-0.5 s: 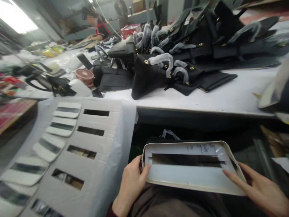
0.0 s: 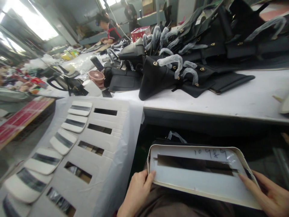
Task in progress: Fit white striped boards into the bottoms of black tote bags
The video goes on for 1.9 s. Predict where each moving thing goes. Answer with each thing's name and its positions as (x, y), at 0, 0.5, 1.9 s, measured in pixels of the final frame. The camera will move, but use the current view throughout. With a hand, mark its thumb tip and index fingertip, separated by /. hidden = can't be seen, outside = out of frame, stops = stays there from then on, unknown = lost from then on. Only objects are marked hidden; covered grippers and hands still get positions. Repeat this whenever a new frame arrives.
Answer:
white slotted template with handwritten numbers: (198, 169) (197, 170) (185, 167)

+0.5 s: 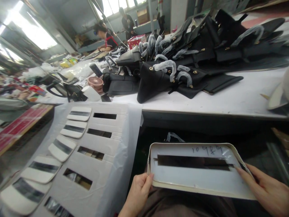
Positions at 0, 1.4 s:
black tote bag: (185, 143) (179, 143)
white slotted template with handwritten numbers: (195, 168) (183, 165)
right hand: (237, 169)/(237, 165) (238, 160)/(242, 174)

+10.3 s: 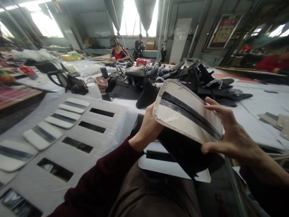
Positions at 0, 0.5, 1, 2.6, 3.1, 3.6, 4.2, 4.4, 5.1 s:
black tote bag: (169, 177) (169, 177) (169, 177) hidden (166, 175) (162, 179) (157, 183) stops
white board with black stripe: (187, 113) (188, 114) (176, 124) (172, 161) (172, 158) (172, 156) stops
left hand: (179, 111)/(172, 110) (177, 110)/(166, 107) (170, 126)/(165, 121) unknown
right hand: (199, 148)/(207, 106) (237, 137)/(211, 94) (193, 124)/(193, 119) (171, 149)/(165, 142) (166, 154)/(157, 150) (151, 160)/(145, 150) (146, 160)/(143, 152) (148, 161)/(144, 149) (146, 161)/(143, 148)

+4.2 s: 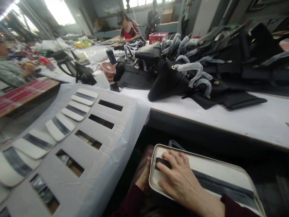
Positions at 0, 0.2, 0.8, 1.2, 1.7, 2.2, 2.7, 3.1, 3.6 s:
black tote bag: (174, 204) (173, 203) (174, 204) (175, 205) (176, 207) (179, 207) (179, 208) (167, 199) (187, 210)
white board with black stripe: (203, 183) (203, 183) (205, 183) (206, 184) (208, 185) (208, 185) (210, 185) (209, 183) (207, 184)
left hand: (151, 157)/(165, 160) (151, 158)/(166, 162) (155, 157)/(166, 159) (157, 158)/(163, 154) (157, 160)/(160, 152) (159, 164)/(163, 155) (160, 166)/(164, 158) (163, 165)/(166, 156) (164, 164)/(165, 150)
right hand: (161, 179)/(157, 167) (163, 181)/(158, 162) (161, 180)/(157, 161) (160, 182)/(157, 161) (160, 181)/(159, 159) (160, 182)/(159, 160) (160, 182)/(160, 159) stops

